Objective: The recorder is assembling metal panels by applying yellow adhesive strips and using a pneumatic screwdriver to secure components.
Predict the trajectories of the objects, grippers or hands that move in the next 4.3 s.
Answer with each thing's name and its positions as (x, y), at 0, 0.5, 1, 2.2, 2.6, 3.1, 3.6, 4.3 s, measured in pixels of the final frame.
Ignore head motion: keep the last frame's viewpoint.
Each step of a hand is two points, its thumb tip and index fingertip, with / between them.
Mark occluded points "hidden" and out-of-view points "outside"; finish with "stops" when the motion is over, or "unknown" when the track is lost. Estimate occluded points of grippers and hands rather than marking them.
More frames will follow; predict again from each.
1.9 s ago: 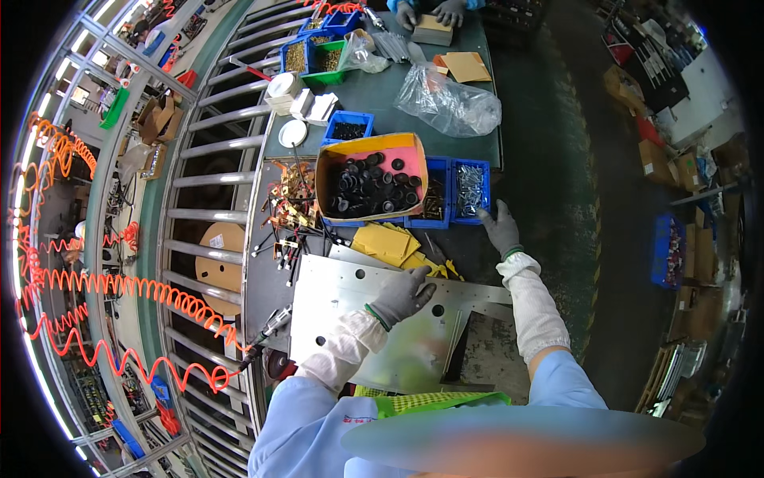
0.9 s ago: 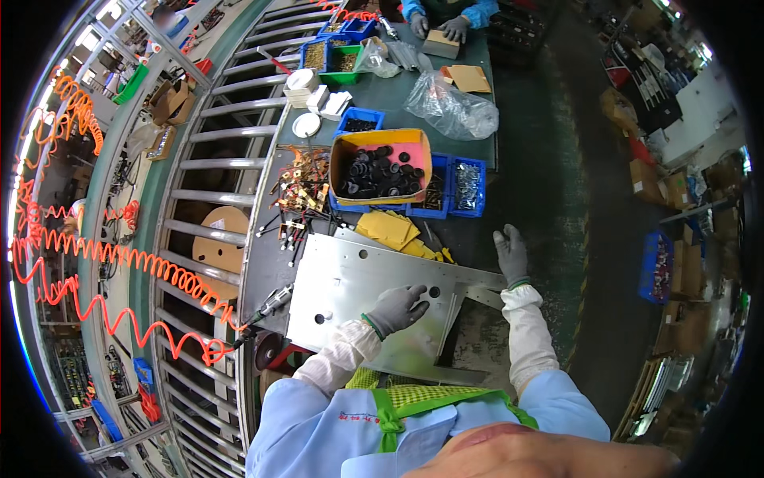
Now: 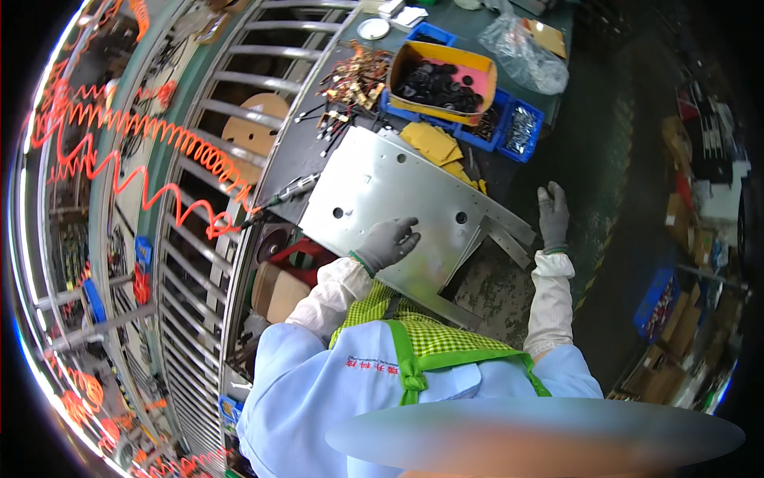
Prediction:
small yellow sheet: hidden hidden hidden (416, 216) (444, 253) (385, 249) (352, 228) (330, 231)
left hand: (413, 235)/(411, 221) (283, 226)/(285, 226) (288, 231)/(290, 223) (402, 160)/(391, 148) (444, 184)/(444, 166) (444, 185)/(448, 175) (373, 156)/(378, 139) (326, 236)/(323, 222)
right hand: (539, 191)/(550, 181) (480, 187)/(493, 169) (296, 189)/(299, 173) (421, 240)/(437, 215) (435, 275)/(458, 260) (387, 274)/(400, 253) (357, 249)/(371, 228) (394, 214)/(405, 194)

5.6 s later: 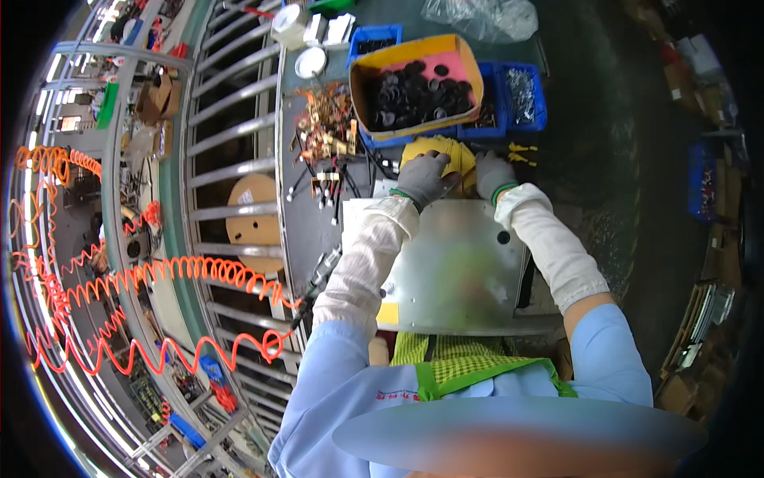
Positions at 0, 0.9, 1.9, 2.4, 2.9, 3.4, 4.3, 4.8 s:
long yellow sheet: hidden hidden (478, 171) (521, 174) (474, 184) (453, 202) (462, 302) (469, 305)
red stool with beige cushion: (378, 351) (378, 351) (378, 351) (378, 351) (378, 351) (378, 351) (378, 351) (358, 354)
left hand: (456, 186)/(446, 164) (435, 178)/(435, 138) (431, 176)/(429, 139) (454, 163)/(443, 147) (433, 177)/(437, 174) (412, 200)/(419, 195) (443, 402)/(442, 405) (384, 366)/(375, 371)
right hand: (481, 174)/(483, 160) (473, 190)/(480, 151) (507, 192)/(507, 152) (549, 202)/(556, 168) (514, 190)/(514, 174) (487, 199)/(498, 187) (499, 289)/(507, 271) (427, 270)/(420, 246)

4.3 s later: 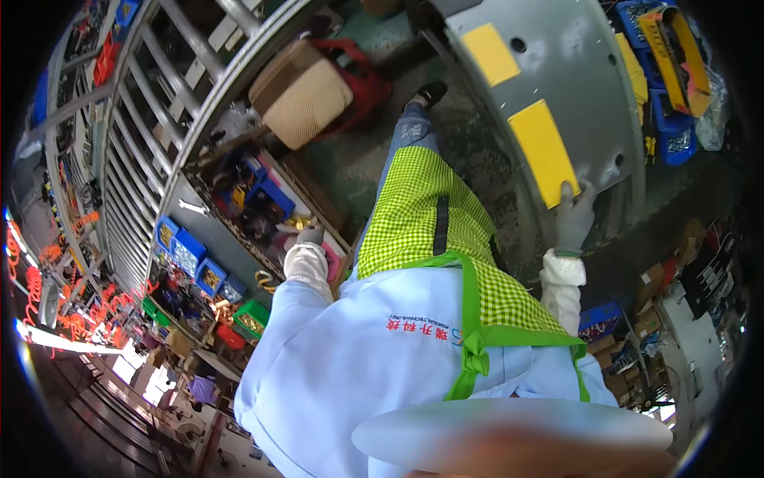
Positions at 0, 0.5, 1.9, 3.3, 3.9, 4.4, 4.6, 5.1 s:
pneumatic screwdriver: outside outside hidden (676, 289) (683, 279) (687, 313) (676, 315) (660, 296)
small silver screw: hidden hidden hidden hidden hidden (662, 120) (622, 114) (607, 142)
left hand: (319, 224)/(313, 227) (309, 130)/(291, 128) (350, 119)/(337, 121) (677, 137)/(682, 133) (697, 147)/(697, 146) (662, 105)/(662, 112) (627, 100)/(625, 113) (607, 123)/(605, 139)
right hand: (564, 183)/(577, 180) (613, 102)/(626, 87) unknown

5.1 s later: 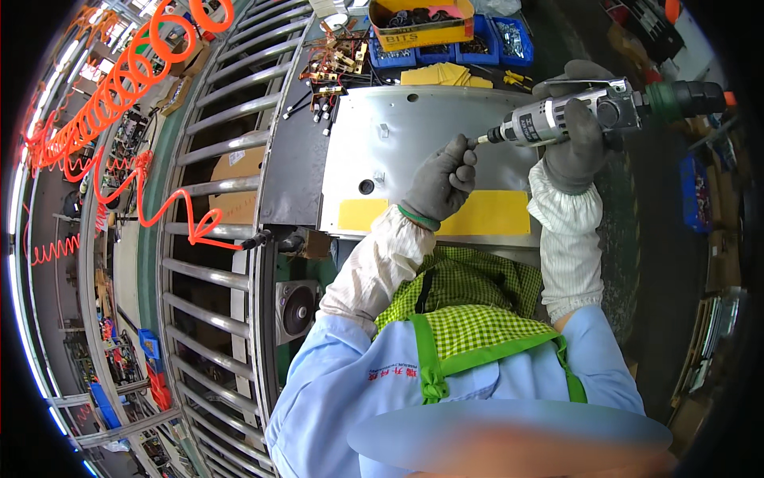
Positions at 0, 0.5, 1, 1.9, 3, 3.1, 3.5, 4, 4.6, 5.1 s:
pneumatic screwdriver: (603, 110) (617, 152) (595, 168) (609, 204) (617, 183) (615, 175) (594, 163) (595, 151) (598, 155) (597, 159)
small silver screw: (472, 142) (528, 189) (529, 191) (528, 192) (527, 201) (528, 201) (527, 200) stops
left hand: (452, 136)/(468, 144) (527, 179)/(520, 192) (522, 193)/(521, 189) (508, 205)/(500, 186) (514, 225)/(505, 207) (513, 225)/(504, 207) (514, 225)/(506, 206) (441, 230)/(438, 191) (428, 229)/(427, 190) (432, 230)/(429, 190)
right hand: (567, 101)/(579, 66) (586, 149)/(604, 122) (553, 167)/(577, 142) (568, 196)/(588, 167) (591, 170)/(605, 155) (585, 169)/(599, 153) (559, 160)/(566, 146) (565, 151)/(575, 122) (565, 153)/(574, 132) (567, 154)/(574, 138)

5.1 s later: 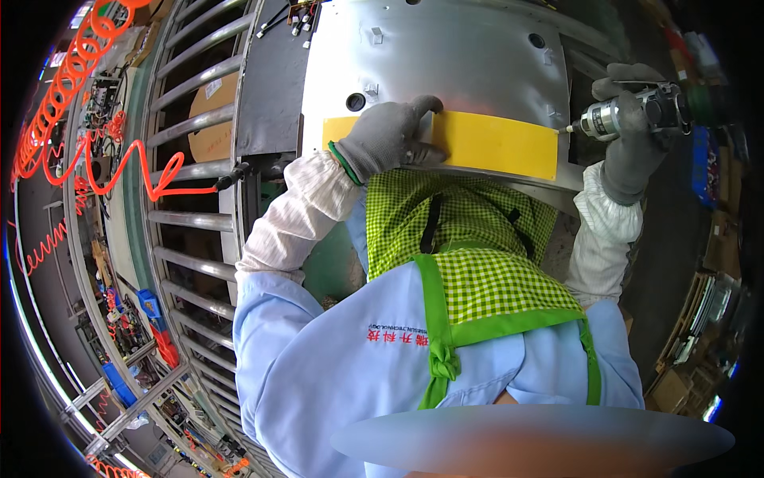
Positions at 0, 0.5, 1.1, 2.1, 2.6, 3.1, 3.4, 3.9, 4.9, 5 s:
pneumatic screwdriver: (657, 109) (657, 107) (647, 99) (652, 105) (654, 109) (657, 109) (657, 113) (649, 97) (643, 103) (642, 100)
left hand: (438, 155)/(434, 106) (440, 150)/(437, 104) (520, 170)/(527, 129) (522, 170)/(527, 135) (469, 147)/(482, 107) (465, 150)/(473, 109) (466, 148)/(475, 107) (461, 147)/(472, 110) stops
right hand: (621, 90)/(630, 73) (620, 89)/(625, 76) (616, 83)/(624, 71) (614, 91)/(621, 73) (618, 93)/(626, 73) (621, 95)/(626, 73) (620, 97)/(628, 75) (615, 89)/(606, 80) (602, 86)/(619, 69) (600, 87)/(617, 71)

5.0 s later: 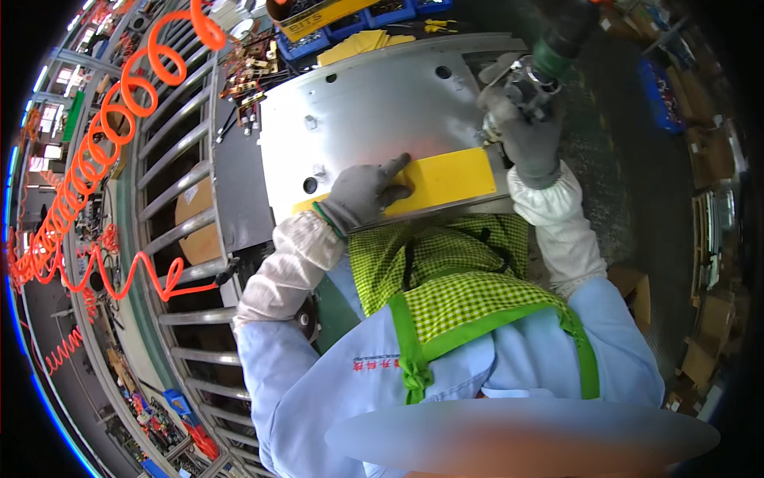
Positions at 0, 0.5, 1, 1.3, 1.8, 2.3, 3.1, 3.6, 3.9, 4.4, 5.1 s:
long yellow sheet: (437, 182) (443, 190) (443, 190) (443, 190) (435, 181) (430, 183) (402, 195) stops
pneumatic screwdriver: (532, 84) (525, 85) (535, 67) (551, 65) (540, 80) (521, 81) (446, 41) (404, 64) (395, 71) (394, 99) (395, 153)
small silver screw: hidden hidden hidden hidden hidden hidden (352, 156) (360, 155) (361, 162) (364, 191) (374, 216)
left hand: (404, 192)/(405, 156) (521, 144)/(508, 47) (548, 112)/(523, 47) (539, 108)/(512, 55) (421, 189)/(413, 156) (421, 189)/(414, 157) (343, 158)/(346, 138) (342, 165)/(354, 145) (342, 168)/(361, 151) (371, 179)/(385, 173) (389, 197)/(399, 194)
right hand: (491, 94)/(501, 71) (486, 103)/(491, 70) (542, 84)/(524, 90) (547, 91)/(534, 99) (497, 88)/(503, 72) (482, 90)/(486, 68) (418, 57)/outside (377, 77)/(344, 39) (392, 80)/(344, 36) (387, 109)/(347, 79) (367, 182)/(353, 134)

